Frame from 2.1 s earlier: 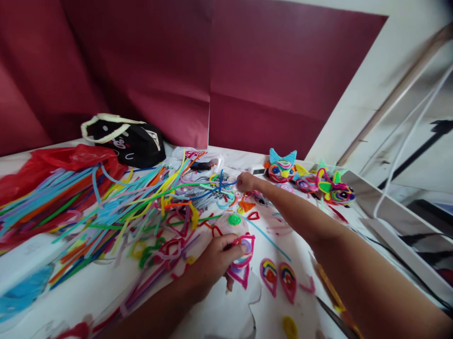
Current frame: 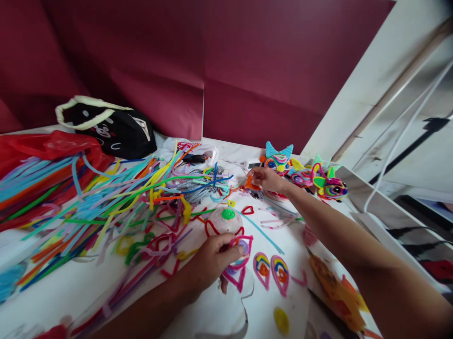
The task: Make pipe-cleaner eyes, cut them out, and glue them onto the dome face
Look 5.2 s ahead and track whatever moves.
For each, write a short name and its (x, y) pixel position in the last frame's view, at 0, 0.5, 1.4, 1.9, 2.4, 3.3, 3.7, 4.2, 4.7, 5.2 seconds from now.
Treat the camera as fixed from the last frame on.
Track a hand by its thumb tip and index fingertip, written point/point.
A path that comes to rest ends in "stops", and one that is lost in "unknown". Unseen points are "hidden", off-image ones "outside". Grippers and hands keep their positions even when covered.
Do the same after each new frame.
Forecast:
pink and purple pipe-cleaner eye piece: (239, 259) (239, 260) (240, 260) (241, 262) (238, 260) (241, 249) (235, 235) (243, 188) (239, 190) (239, 190)
left hand: (248, 248)/(243, 259) (248, 248)/(244, 258) (250, 247)/(245, 257) (248, 249)/(244, 257) (242, 250)/(237, 256) (246, 243)/(244, 247) (239, 229)/(238, 227) (247, 185)/(246, 185) (240, 187)/(240, 179) (288, 238)/(282, 244)
right hand: (247, 180)/(246, 179) (246, 180)/(245, 178) (252, 242)/(250, 243) (250, 252)/(248, 250) (246, 249)/(251, 251) (261, 239)/(260, 240) (298, 247)/(303, 247) (348, 273)/(346, 267) (347, 286)/(337, 290) (329, 289)/(329, 280)

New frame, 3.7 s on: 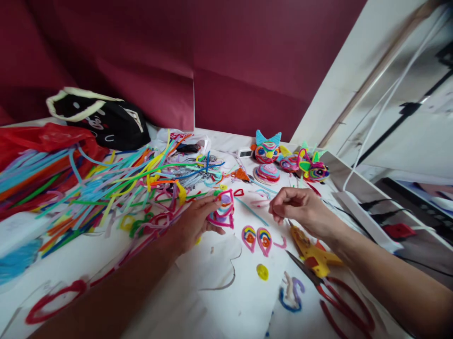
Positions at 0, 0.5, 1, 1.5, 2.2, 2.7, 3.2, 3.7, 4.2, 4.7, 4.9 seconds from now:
pink and purple pipe-cleaner eye piece: (223, 208) (232, 172) (230, 175) stops
yellow hot glue gun: (312, 253) (312, 253) (312, 253) (312, 253) (312, 253) (314, 248) (318, 248) (313, 259) (303, 263) (298, 262) (297, 262)
left hand: (226, 203)/(226, 203) (235, 169)/(235, 169) (230, 172)/(230, 166) (266, 207)/(262, 214) (299, 256)/(290, 270) (267, 220)/(264, 219) (254, 224)/(252, 222) (251, 227)/(250, 227) stops
right hand: (272, 211)/(277, 212) (311, 229)/(311, 227) (311, 240)/(305, 246) (295, 241)/(296, 236) (306, 268)/(309, 252) (339, 277)/(323, 252) (328, 260)/(316, 241) (313, 273)/(298, 248) (302, 272)/(290, 254) (298, 266)/(289, 255) (297, 266)/(289, 256)

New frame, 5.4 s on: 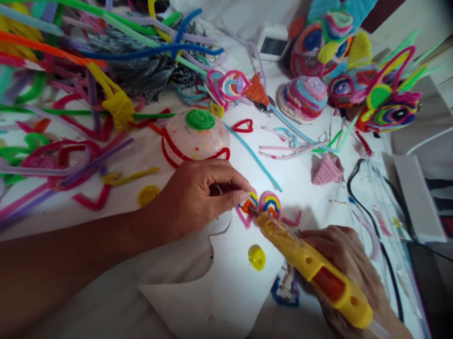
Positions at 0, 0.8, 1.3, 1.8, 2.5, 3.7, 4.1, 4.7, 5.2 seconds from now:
yellow hot glue gun: (315, 268) (311, 281) (308, 273) (306, 272) (307, 277) (307, 274) (308, 275) (320, 271) (314, 271)
right hand: (311, 266)/(301, 252) (316, 287)/(302, 254) (307, 270)/(299, 248) (304, 269)/(299, 251) (310, 276)/(300, 249) (304, 268)/(299, 248) (305, 273)/(300, 251) (318, 271)/(307, 247) (307, 270)/(301, 249)

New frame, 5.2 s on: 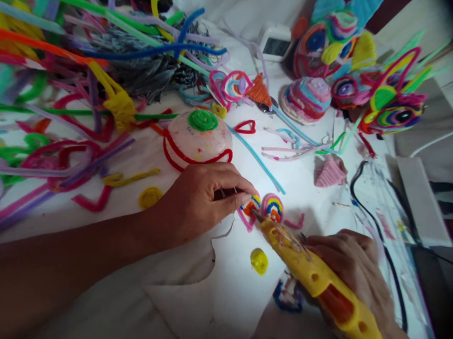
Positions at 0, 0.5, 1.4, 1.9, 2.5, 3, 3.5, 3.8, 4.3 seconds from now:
yellow hot glue gun: (319, 276) (315, 275) (328, 276) (347, 284) (392, 302) (396, 302) (401, 301) (407, 304) (402, 301)
left hand: (250, 196)/(260, 197) (249, 195)/(258, 198) (247, 195)/(259, 198) (248, 195)/(260, 197) (248, 197)/(263, 199) (253, 207)/(264, 213) (249, 207)/(259, 208) (252, 207)/(265, 205) (255, 210)/(265, 213)
right hand: (311, 274)/(305, 253) (310, 275)/(305, 255) (322, 274)/(310, 250) (325, 273)/(318, 248) (345, 280)/(338, 267) unknown

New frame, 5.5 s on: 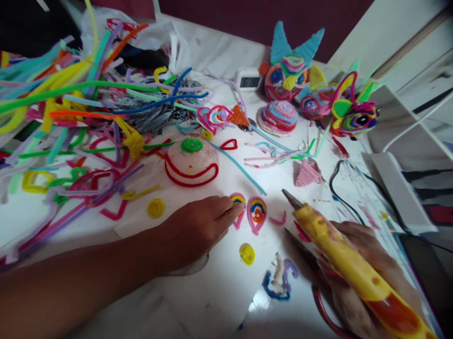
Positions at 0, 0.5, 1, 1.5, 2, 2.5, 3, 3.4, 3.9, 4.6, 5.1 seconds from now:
yellow hot glue gun: hidden (353, 267) (348, 252) (337, 224) (319, 215) (310, 215) (309, 219) (327, 229) (327, 229) (327, 229) (332, 223)
left hand: (229, 220)/(244, 208) (230, 215)/(248, 205) (231, 191)/(222, 196) (218, 178)/(207, 197) (225, 185)/(219, 189) (219, 176)/(214, 189) (256, 185)/(245, 192) (294, 155)/(295, 160) (295, 144)/(297, 144) (266, 176)/(268, 176) (228, 259)/(254, 214)

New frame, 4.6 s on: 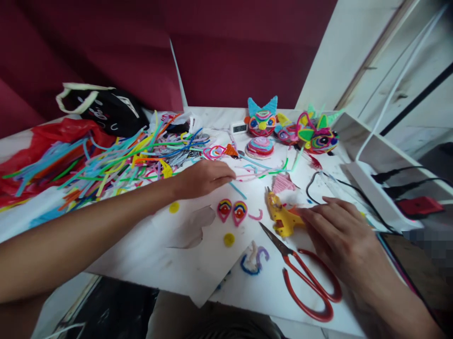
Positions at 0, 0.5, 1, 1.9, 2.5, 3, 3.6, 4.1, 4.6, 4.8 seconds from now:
yellow hot glue gun: (285, 218) (280, 209) (281, 215) stops
left hand: (230, 180)/(236, 181) (213, 235)/(230, 206) (212, 244)/(228, 206) (202, 207)/(206, 206) (180, 187)/(181, 194) (171, 170)/(175, 176) (177, 175)/(184, 176) (191, 192)/(196, 189) (201, 225)/(215, 210) (202, 235)/(218, 209)
right hand: (306, 225)/(294, 216) (267, 239)/(253, 219) (235, 247)/(232, 213) (265, 219)/(257, 219) (257, 256)/(267, 272) (254, 251)/(260, 261) (252, 236)/(250, 234) (293, 262)/(285, 251) (288, 263)/(283, 247) (289, 259)/(284, 244)

